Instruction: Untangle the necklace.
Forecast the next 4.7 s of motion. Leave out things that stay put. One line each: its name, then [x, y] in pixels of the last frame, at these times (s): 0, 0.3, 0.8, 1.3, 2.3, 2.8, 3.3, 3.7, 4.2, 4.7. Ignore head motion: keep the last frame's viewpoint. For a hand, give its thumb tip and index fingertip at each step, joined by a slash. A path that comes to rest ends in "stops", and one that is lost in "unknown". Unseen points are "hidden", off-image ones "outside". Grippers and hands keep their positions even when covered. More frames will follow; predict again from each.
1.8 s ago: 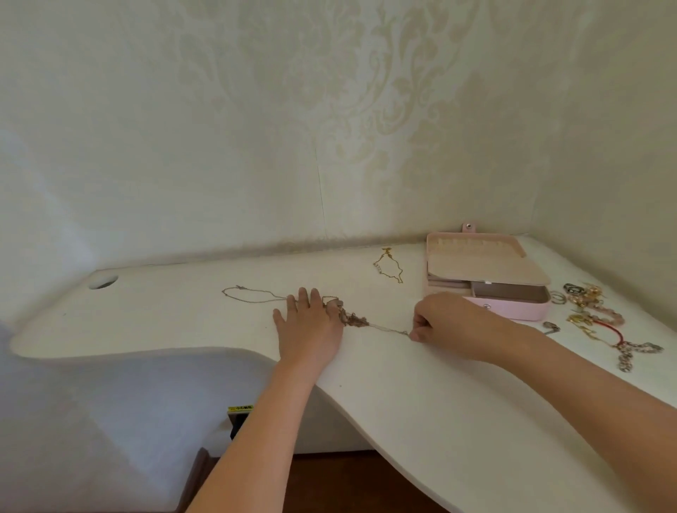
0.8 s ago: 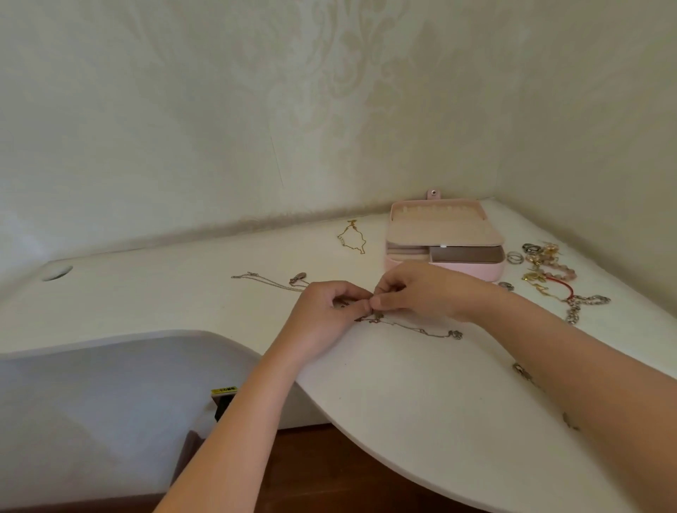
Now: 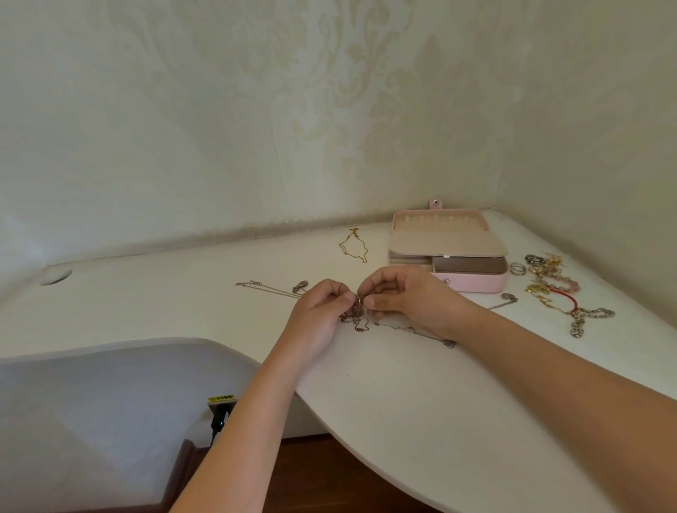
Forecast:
left hand: [358, 292]/[353, 301] [353, 295]/[355, 300] [360, 309]/[361, 300] [362, 302]/[365, 304] [354, 295]/[357, 305] [350, 289]/[352, 299] [342, 282]/[349, 292] [342, 281]/[348, 289] [349, 284]/[354, 293] [359, 298]/[362, 290]
right hand: [364, 305]/[360, 296] [366, 300]/[362, 297] [363, 306]/[359, 303] [365, 300]/[362, 293] [353, 305]/[365, 309] [353, 301]/[358, 306] [355, 295]/[361, 287] [353, 303]/[351, 296] [349, 303]/[352, 297] [358, 290]/[359, 299]

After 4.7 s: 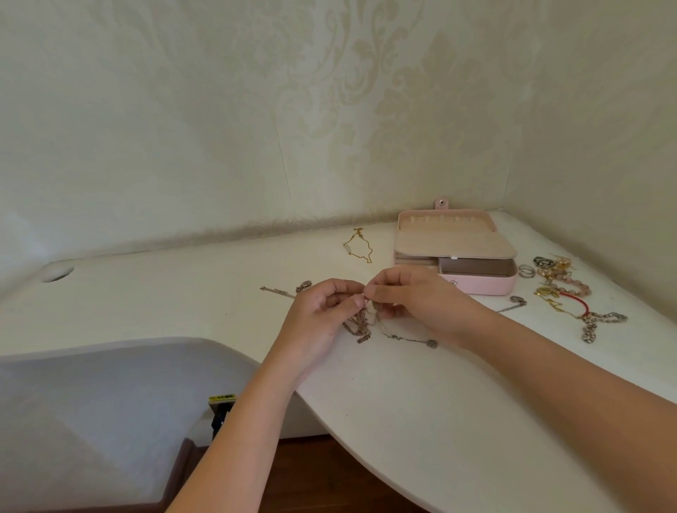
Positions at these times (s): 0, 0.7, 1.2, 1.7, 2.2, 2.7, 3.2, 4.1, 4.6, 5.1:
tangled silver necklace: [361, 322] [353, 323] [350, 334] [338, 319] [334, 319] [336, 313] [334, 309] [322, 298] [330, 303] [338, 310]
left hand: [364, 299]/[368, 291] [359, 279]/[379, 305] [354, 291]/[343, 300] [352, 282]/[353, 292] [327, 269]/[327, 286] [324, 275]/[327, 283] [327, 272]/[323, 281] [287, 262]/[294, 276] [298, 266]/[308, 259] [323, 274]/[344, 253]
right hand: [363, 291]/[365, 301] [353, 297]/[354, 306] [358, 299]/[368, 309] [364, 270]/[372, 283] [362, 289]/[360, 293] [391, 238]/[397, 275] [412, 199]/[436, 253] [450, 198]/[482, 228] [454, 235]/[473, 255] [477, 307]/[494, 316]

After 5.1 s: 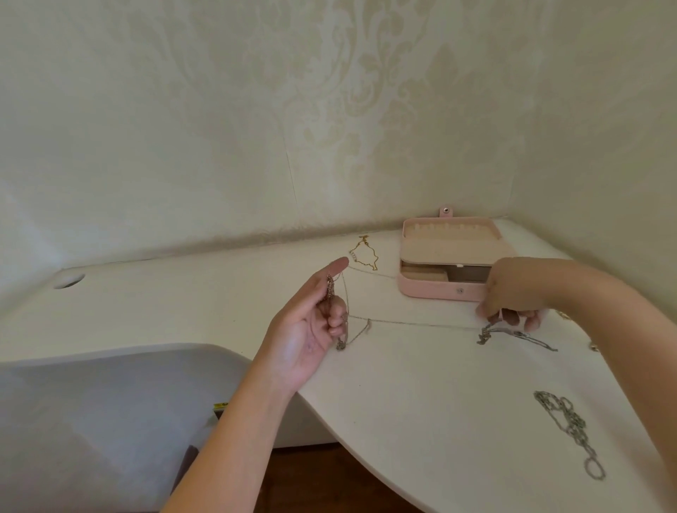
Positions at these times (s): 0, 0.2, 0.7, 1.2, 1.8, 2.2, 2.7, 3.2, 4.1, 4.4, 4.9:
tangled silver necklace: [345, 317] [351, 322] [359, 322] [355, 317] [352, 319] [358, 321] [365, 345] [366, 321] stops
left hand: [330, 281]/[350, 260] [342, 292]/[365, 269] [364, 313]/[385, 289] [354, 302]/[375, 283] [343, 304]/[373, 284] [364, 310]/[382, 282] [375, 323]/[390, 287] [368, 298]/[385, 275] [364, 300]/[360, 287] [367, 308]/[367, 292] [358, 302]/[360, 298]
right hand: [483, 315]/[500, 324] [448, 315]/[451, 306] [365, 302]/[357, 300] [364, 306]/[372, 315] [361, 307]/[360, 306] [357, 311]/[360, 313] [353, 307]/[372, 314] [373, 301]/[369, 310] [367, 287]/[368, 285] [365, 293]/[364, 282] [372, 287]/[365, 284]

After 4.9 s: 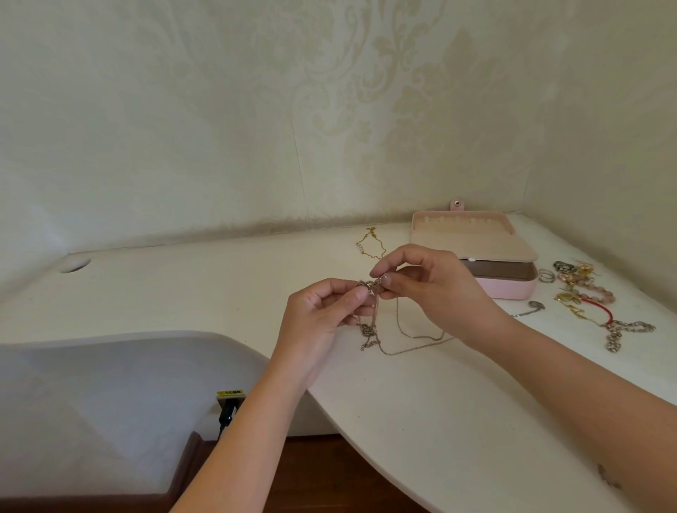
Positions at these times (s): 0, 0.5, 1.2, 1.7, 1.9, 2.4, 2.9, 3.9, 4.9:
tangled silver necklace: [372, 317] [372, 327] [365, 326] [368, 327] [369, 336] [371, 326] [338, 301] [334, 294] [344, 314]
left hand: [365, 294]/[367, 290] [347, 283]/[355, 285] [371, 305]/[373, 287] [368, 288]/[369, 307] [363, 278]/[349, 305] [367, 288]/[360, 298] [327, 263]/[326, 286] [335, 275]/[327, 303] [341, 299]/[333, 304]
right hand: [380, 279]/[374, 275] [399, 294]/[393, 303] [370, 295]/[369, 281] [387, 271]/[394, 281] [378, 275]/[399, 300] [424, 234]/[406, 239] [516, 165]/[506, 155] [519, 176]/[517, 183] [472, 273]/[476, 288]

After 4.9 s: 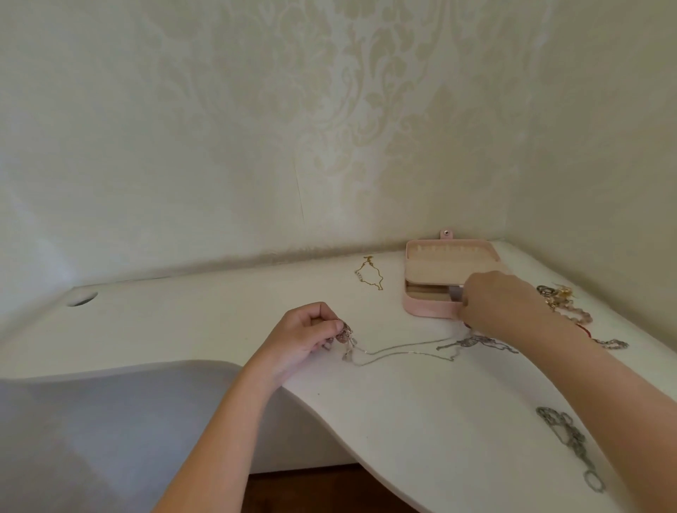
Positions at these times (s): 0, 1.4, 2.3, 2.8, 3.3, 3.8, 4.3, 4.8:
tangled silver necklace: [348, 341] [351, 330] [350, 342] [344, 327] [350, 323] [351, 329] [347, 328] [333, 340]
left hand: [345, 326]/[338, 331] [342, 315]/[336, 323] [339, 312]/[352, 319] [321, 294]/[307, 322] [306, 291]/[309, 313] [346, 321]/[347, 309] [342, 319]/[341, 334] [326, 313]/[324, 322]
right hand: [464, 299]/[468, 313] [365, 308]/[367, 315] [343, 326]/[345, 326] [372, 305]/[368, 315] [383, 300]/[380, 306] [392, 285]/[389, 296] [387, 278]/[388, 290] [418, 313]/[413, 313]

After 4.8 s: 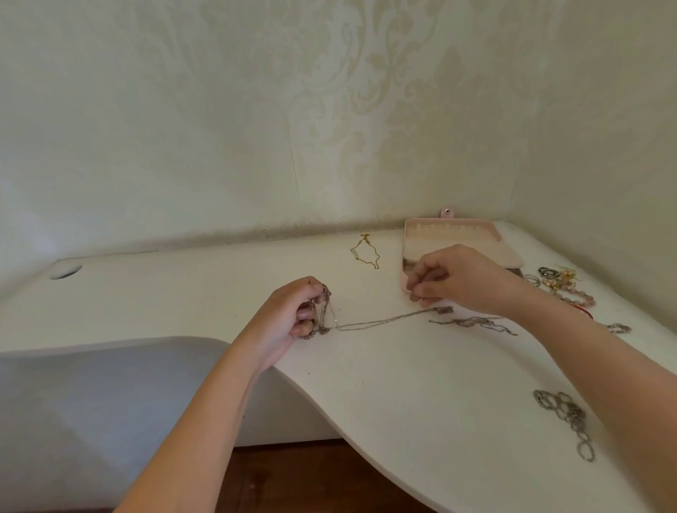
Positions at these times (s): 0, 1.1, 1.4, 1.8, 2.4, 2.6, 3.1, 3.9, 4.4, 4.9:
tangled silver necklace: [326, 318] [333, 304] [338, 306] [326, 300] [323, 304] [321, 305] [322, 306] [321, 304] [323, 305] [328, 305]
left hand: [319, 291]/[317, 299] [319, 280]/[332, 292] [326, 284]/[340, 296] [319, 281]/[329, 292] [313, 278]/[328, 288] [317, 279]/[331, 288] [314, 276]/[330, 287] [317, 277]/[331, 288] [323, 282]/[337, 290] [322, 280]/[335, 291]
right hand: [415, 293]/[411, 292] [439, 324]/[445, 323] [373, 304]/[380, 293] [347, 286]/[338, 296] [334, 307]/[322, 298] [324, 322]/[320, 308] [333, 313]/[336, 313] [326, 304]/[328, 299] [325, 304]/[321, 292] [337, 294]/[335, 297]

